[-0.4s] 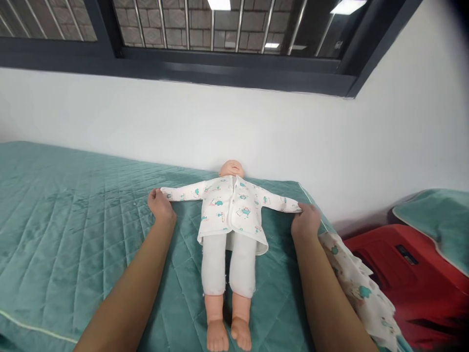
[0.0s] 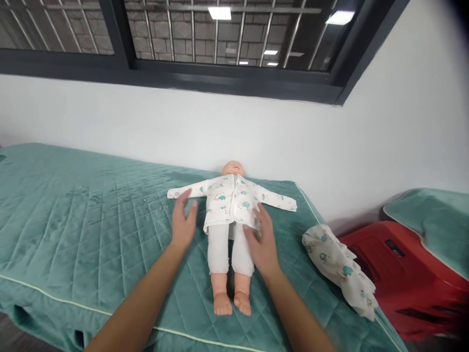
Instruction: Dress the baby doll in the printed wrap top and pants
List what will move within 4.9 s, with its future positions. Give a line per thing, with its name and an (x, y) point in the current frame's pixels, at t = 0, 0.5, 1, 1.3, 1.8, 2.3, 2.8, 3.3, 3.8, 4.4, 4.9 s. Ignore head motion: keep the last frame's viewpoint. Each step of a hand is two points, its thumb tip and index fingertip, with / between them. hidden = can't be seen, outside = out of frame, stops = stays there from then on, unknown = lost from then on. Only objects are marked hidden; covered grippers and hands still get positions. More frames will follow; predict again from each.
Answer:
printed baby pants: (339, 267) (339, 267) (339, 267) (339, 267) (348, 281) (276, 264) (230, 276) (255, 313) (247, 323) (230, 298) (225, 279)
left hand: (195, 202)/(192, 191) (222, 221)/(226, 215) (186, 200)/(190, 200) (181, 213)/(175, 210) (202, 216)/(205, 215) (270, 236)/(263, 212) (180, 158)/(176, 135) (249, 256)/(227, 237) (288, 185)/(263, 198) (250, 190)/(250, 198) (232, 206)/(240, 196)
right hand: (248, 223)/(253, 207) (248, 221)/(246, 221) (272, 220)/(274, 229) (277, 249)/(279, 236) (334, 258)/(346, 262) (292, 253)/(284, 227) (262, 262)/(257, 268) (295, 190)/(284, 220) (285, 222)/(287, 221) (237, 262)/(234, 253) (243, 277)/(228, 237)

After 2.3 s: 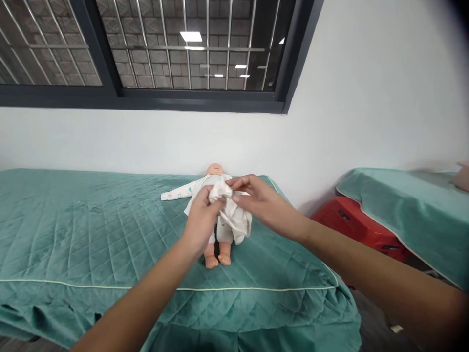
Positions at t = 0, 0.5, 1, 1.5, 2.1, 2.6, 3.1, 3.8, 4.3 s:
printed baby pants: (232, 211) (206, 215) (218, 227) (209, 218) (206, 224) (203, 216) (198, 226) (203, 228) (210, 224)
left hand: (228, 197)/(226, 187) (173, 157)/(169, 147) (211, 198)/(203, 198) (212, 160)/(213, 170) (209, 169)/(214, 177) (202, 179)/(209, 177) (205, 202)/(215, 196) (204, 187)/(210, 183) (206, 194)/(216, 187)
right hand: (233, 197)/(232, 188) (219, 203)/(218, 208) (226, 165)/(230, 183) (213, 172)/(226, 180) (205, 201)/(207, 205) (207, 205)/(203, 196) (211, 187)/(208, 188) (202, 212)/(196, 209) unknown

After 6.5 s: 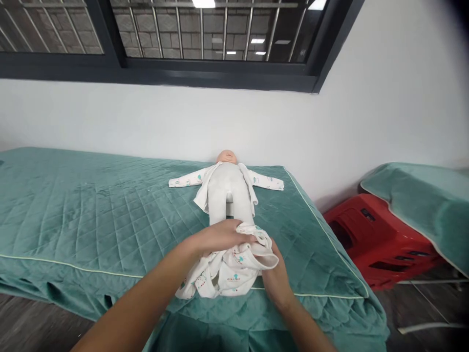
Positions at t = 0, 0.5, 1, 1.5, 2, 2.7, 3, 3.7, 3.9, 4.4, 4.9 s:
printed baby pants: (232, 264) (227, 225) (223, 227) (220, 226) (220, 226) (217, 226) (218, 225) (220, 228) (221, 229) (218, 225) (215, 230)
baby doll: (229, 194) (227, 182) stops
left hand: (258, 239)/(256, 238) (243, 200)/(238, 195) (225, 202)/(223, 201) (213, 196)/(215, 201) (218, 204)/(220, 201) (210, 198)/(211, 196) (213, 201)/(214, 193) (219, 206)/(214, 196) (218, 206)/(215, 201) (216, 207)/(219, 202) (211, 198)/(213, 206)
right hand: (250, 247)/(254, 234) (254, 213)/(250, 212) (248, 212)/(249, 206) (220, 203)/(217, 204) (234, 196)/(227, 197) (217, 205)/(211, 200) (220, 196)/(214, 195) (215, 209)/(213, 202) (214, 207)/(216, 205) (223, 193)/(226, 194) (216, 217)/(210, 214)

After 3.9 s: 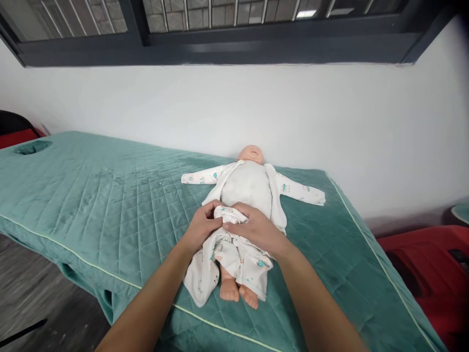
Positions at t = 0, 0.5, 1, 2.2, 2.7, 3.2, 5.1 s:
printed baby pants: (230, 253) (229, 249) (224, 257) (237, 282) (235, 288) (232, 282) (232, 250)
baby doll: (247, 193) (247, 193) (247, 193) (250, 204) (247, 205) (248, 206) (247, 192)
left hand: (230, 220)/(228, 212) (228, 223)/(232, 214) (223, 209)/(225, 217) (222, 281)/(231, 261) (209, 288)/(210, 287) (211, 272)/(212, 278) (215, 210)/(218, 205)
right hand: (225, 222)/(228, 218) (239, 205)/(243, 206) (225, 240)/(219, 230) (233, 245)/(227, 245) (236, 257)/(233, 257) (230, 250)/(238, 250) (287, 197)/(283, 164)

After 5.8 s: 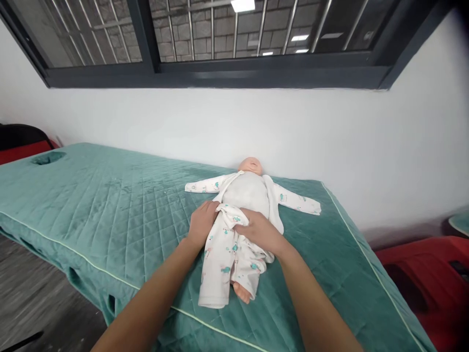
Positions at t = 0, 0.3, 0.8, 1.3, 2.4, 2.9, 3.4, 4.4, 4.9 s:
printed baby pants: (232, 252) (235, 251) (237, 253) (238, 250) (240, 260) (240, 260) (239, 258) (234, 260) (234, 258)
left hand: (220, 211)/(221, 208) (212, 230)/(213, 231) (217, 231)/(218, 236) (214, 228)/(213, 226) (214, 181)/(213, 185) (197, 188)/(196, 189) (221, 214)/(222, 217) (220, 225)/(222, 222) (219, 223)/(217, 222)
right hand: (237, 225)/(233, 222) (242, 216)/(244, 218) (233, 240)/(230, 219) (242, 224)/(236, 217) (273, 202)/(276, 211) (307, 210)/(311, 215) (267, 213)/(272, 228) (250, 237)/(248, 236) (247, 234)/(250, 234)

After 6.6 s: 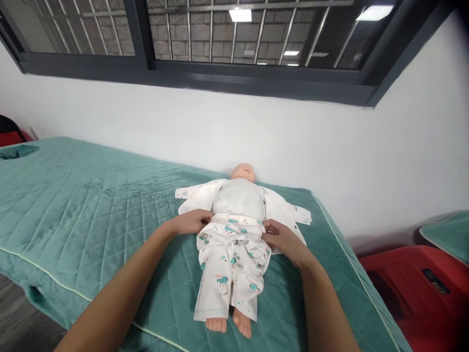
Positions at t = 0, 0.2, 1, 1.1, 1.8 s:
right hand: (261, 235)/(264, 232) (262, 237)/(263, 234) (252, 231)/(246, 225) (253, 229)/(246, 221) (255, 229)/(251, 227)

